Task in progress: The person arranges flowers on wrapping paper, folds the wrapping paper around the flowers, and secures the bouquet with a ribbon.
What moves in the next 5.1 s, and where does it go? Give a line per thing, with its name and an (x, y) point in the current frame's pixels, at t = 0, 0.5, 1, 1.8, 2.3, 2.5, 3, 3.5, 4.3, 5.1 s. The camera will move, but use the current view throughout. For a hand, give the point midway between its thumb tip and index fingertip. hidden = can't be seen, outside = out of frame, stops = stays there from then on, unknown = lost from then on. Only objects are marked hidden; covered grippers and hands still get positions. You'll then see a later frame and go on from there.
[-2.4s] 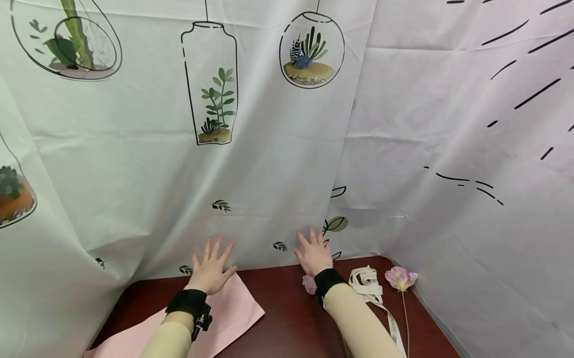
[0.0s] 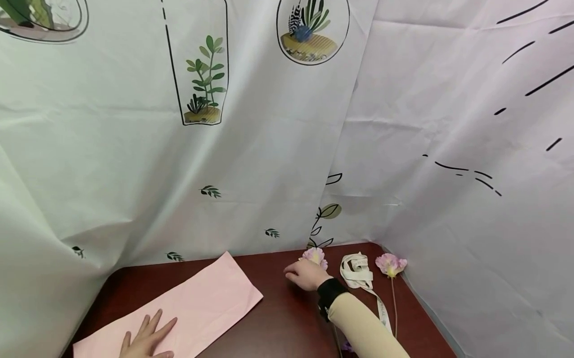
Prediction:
pink and light blue wrapping paper: (181, 316) (193, 316) (206, 316) (221, 309) (214, 314) (213, 316) (211, 305) (208, 306) (216, 322) (216, 312)
left hand: (174, 339) (185, 343) (198, 343) (199, 325) (184, 322) (184, 318) (180, 300) (199, 296) (217, 308) (189, 341)
right hand: (286, 277) (272, 287) (266, 292) (251, 304) (250, 304) (251, 304) (253, 292) (230, 264) (238, 286) (262, 294)

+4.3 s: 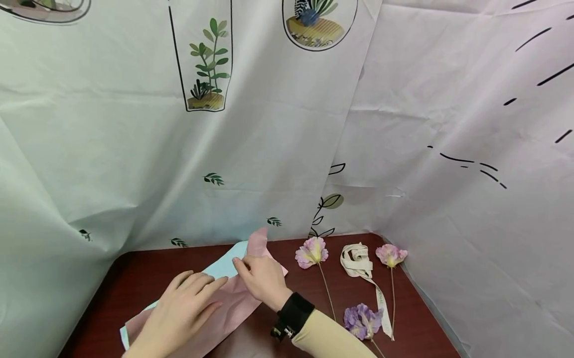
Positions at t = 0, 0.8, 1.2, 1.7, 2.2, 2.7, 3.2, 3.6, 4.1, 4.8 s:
pink and light blue wrapping paper: (221, 303) (217, 301) (230, 305) (233, 305) (230, 306) (230, 304) (230, 304) (230, 303) (228, 297) (232, 292)
left hand: (220, 293) (192, 324) (185, 325) (183, 320) (182, 317) (183, 305) (172, 273) (177, 270) (176, 269) (204, 300)
right hand: (240, 272) (263, 281) (287, 293) (295, 310) (267, 300) (264, 305) (264, 304) (264, 305) (264, 304) (262, 297)

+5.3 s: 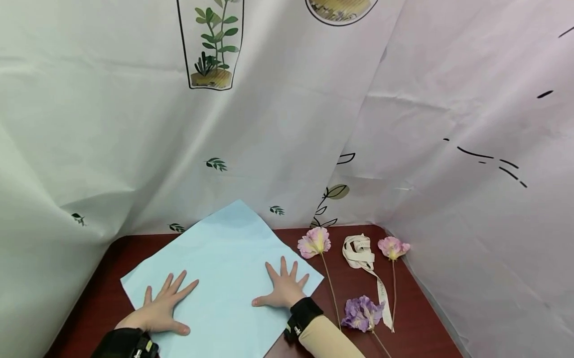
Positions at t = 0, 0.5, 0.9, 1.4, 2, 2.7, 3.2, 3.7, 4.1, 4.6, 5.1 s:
pink and light blue wrapping paper: (226, 282) (228, 280) (237, 277) (242, 279) (245, 277) stops
left hand: (191, 307) (196, 304) (208, 301) (210, 301) (214, 295) (222, 261) (194, 256) (190, 269) (220, 294) stops

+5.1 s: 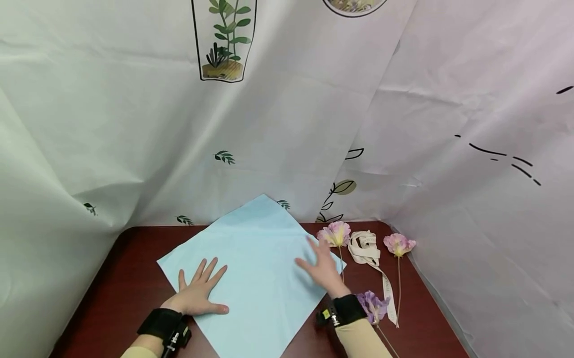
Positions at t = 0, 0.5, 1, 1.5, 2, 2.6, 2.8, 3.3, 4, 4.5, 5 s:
pink flower with stem: (336, 238) (336, 238) (337, 231) (281, 214) (259, 221) (258, 224) (258, 224) (260, 227) (265, 229) (266, 227) (264, 235)
right hand: (305, 252) (343, 279) (339, 273) (284, 261) (261, 263) stops

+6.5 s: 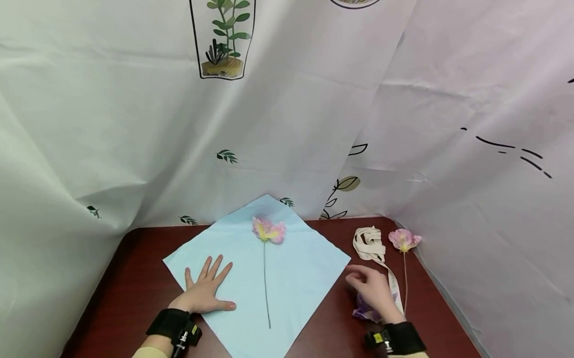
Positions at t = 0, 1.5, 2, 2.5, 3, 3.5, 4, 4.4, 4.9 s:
purple flower with stem: (366, 309) (366, 309) (372, 302) (362, 289) (332, 251) (297, 225) (271, 216) (251, 222) (253, 229)
right hand: (349, 275) (404, 350) (400, 348) (390, 330) (353, 287) (305, 259) (269, 249) (254, 252) (258, 257)

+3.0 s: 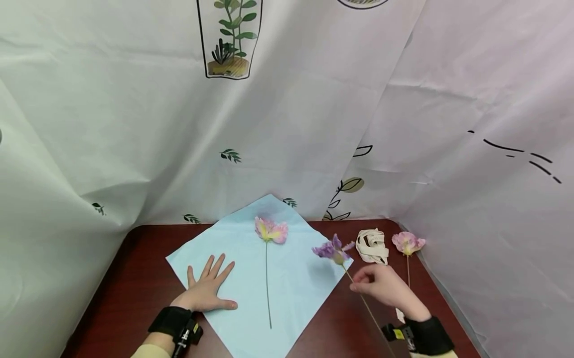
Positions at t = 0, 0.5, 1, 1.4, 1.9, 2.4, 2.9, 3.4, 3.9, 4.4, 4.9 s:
purple flower with stem: (335, 253) (300, 226) (274, 216) (254, 222) (255, 228) stops
right hand: (355, 290) (307, 260) (271, 249) (256, 252) (260, 257) (261, 259) (266, 258) (278, 260) (313, 257) (373, 247) (422, 264)

